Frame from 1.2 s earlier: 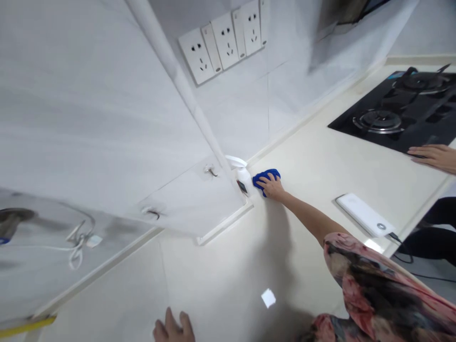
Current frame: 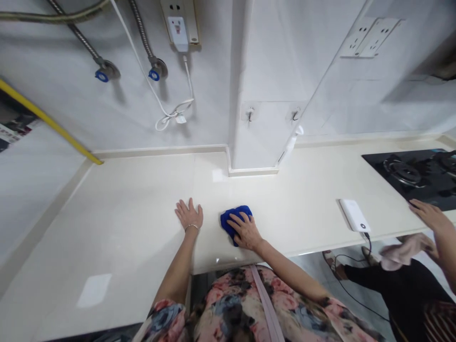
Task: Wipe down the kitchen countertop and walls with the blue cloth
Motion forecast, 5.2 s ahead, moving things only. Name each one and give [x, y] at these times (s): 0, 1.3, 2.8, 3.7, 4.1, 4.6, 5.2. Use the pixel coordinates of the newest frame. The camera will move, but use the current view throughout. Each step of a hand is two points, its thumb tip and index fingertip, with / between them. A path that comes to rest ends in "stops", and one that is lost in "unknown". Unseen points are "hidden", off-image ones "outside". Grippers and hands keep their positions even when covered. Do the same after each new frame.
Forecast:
blue cloth: [236, 222] [230, 221] [203, 235] [201, 214] [199, 207] [197, 190] [195, 205]
left hand: [198, 207]/[189, 200] [216, 222]/[220, 220] [199, 233]/[201, 235] [185, 225]/[180, 219] [177, 221]/[178, 208] [162, 163]/[154, 152] [180, 221]/[175, 216]
right hand: [232, 238]/[226, 222] [241, 209]/[235, 209] [206, 219]/[207, 219] [218, 215]/[220, 210] [225, 204]/[221, 203] [214, 152]/[217, 156] [221, 210]/[219, 207]

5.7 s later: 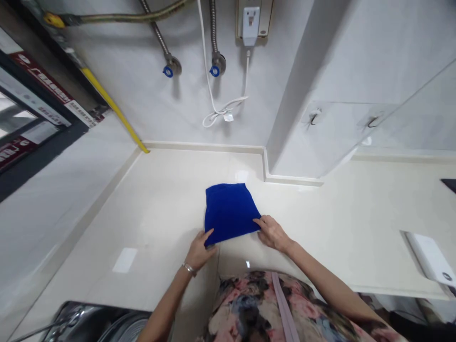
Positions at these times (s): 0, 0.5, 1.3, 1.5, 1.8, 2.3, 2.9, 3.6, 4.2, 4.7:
blue cloth: [230, 212] [229, 204] [244, 161] [244, 159] [247, 166] [240, 227] [234, 172] [233, 171] [217, 227] [198, 182]
left hand: [215, 246]/[214, 231] [214, 200]/[206, 187] [256, 168]/[254, 159] [256, 164]/[255, 154] [258, 174]/[257, 167] [244, 234]/[247, 222] [243, 174]/[238, 165] [242, 174]/[239, 165] [225, 233]/[224, 217] [207, 183]/[203, 175]
right hand: [260, 233]/[252, 223] [260, 193]/[263, 182] [295, 228]/[294, 217] [295, 229]/[294, 217] [296, 226]/[294, 215] [297, 227]/[294, 217] stops

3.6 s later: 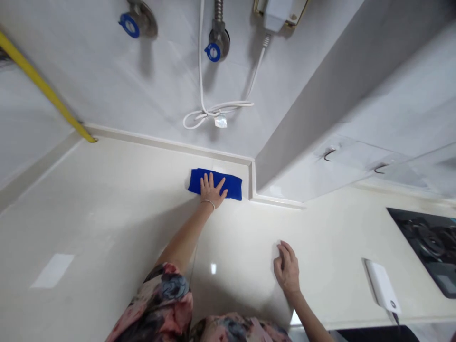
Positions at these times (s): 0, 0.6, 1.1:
blue cloth: [216, 184] [188, 260] [168, 194]
left hand: [226, 189]/[224, 177] [198, 268]/[199, 247] [181, 198]/[177, 186]

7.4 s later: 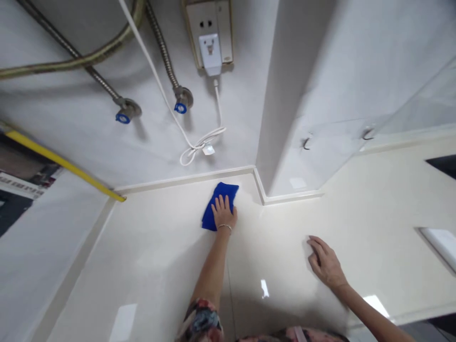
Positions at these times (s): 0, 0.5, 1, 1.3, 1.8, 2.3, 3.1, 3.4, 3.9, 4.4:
blue cloth: [219, 205] [259, 244] [217, 235] [215, 234] [237, 196] [245, 190] [265, 250] [247, 257] [241, 213] [246, 188]
left hand: [233, 208]/[225, 196] [274, 258]/[270, 236] [230, 237]/[225, 223] [226, 231]/[223, 217] [247, 193]/[241, 184] [255, 185]/[249, 177] [277, 249]/[273, 231] [260, 253]/[256, 236] [250, 207]/[243, 197] [253, 183]/[248, 176]
right hand: [313, 255]/[307, 243] [312, 253]/[305, 242] [360, 289]/[355, 276] [359, 283]/[357, 276] [359, 286]/[360, 281] [361, 285]/[361, 280] [362, 283]/[358, 276] [364, 284]/[359, 276] [361, 283]/[359, 278] [360, 281]/[356, 275]

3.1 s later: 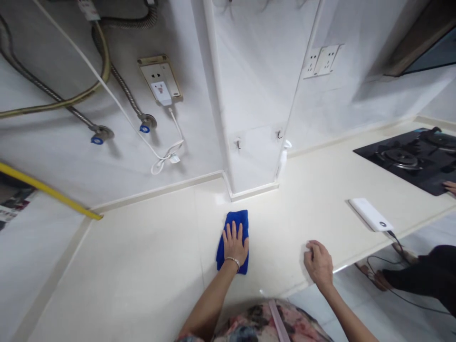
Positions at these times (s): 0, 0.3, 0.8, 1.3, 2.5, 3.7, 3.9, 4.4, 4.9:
blue cloth: [234, 241] [218, 249] [213, 213] [218, 193] [288, 235] [303, 198] [303, 182] [296, 165] [297, 160]
left hand: [244, 239]/[240, 224] [229, 245]/[226, 231] [220, 207]/[215, 200] [223, 186]/[220, 181] [301, 243]/[305, 227] [244, 217]/[235, 210] [243, 218]/[234, 210] [243, 219]/[234, 212] [240, 221]/[232, 214]
right hand: [309, 252]/[307, 248] [310, 252]/[307, 247] [309, 253]/[308, 249] [308, 251]/[306, 247] [315, 250]/[313, 237] [297, 203]/[297, 191] [296, 185]/[297, 177] [284, 166]/[292, 160] [290, 162]/[292, 157]

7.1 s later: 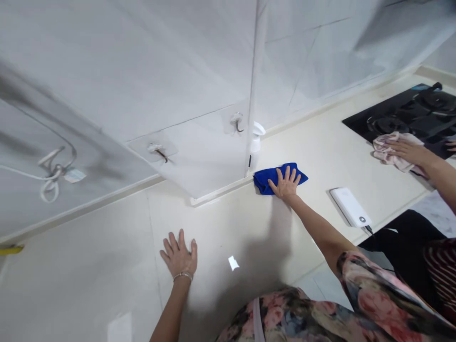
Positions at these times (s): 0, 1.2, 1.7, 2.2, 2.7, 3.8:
blue cloth: [279, 179] [237, 230] [230, 235] [233, 233] [224, 206] [232, 260]
left hand: [191, 241]/[180, 232] [221, 230]/[216, 216] [206, 242]/[203, 230] [234, 249]/[232, 230] [227, 217]/[224, 203] [219, 256]/[216, 241]
right hand: [269, 181]/[277, 170] [248, 247]/[246, 231] [249, 247]/[244, 229] [243, 242]/[239, 226] [234, 212]/[232, 198] [249, 245]/[244, 228]

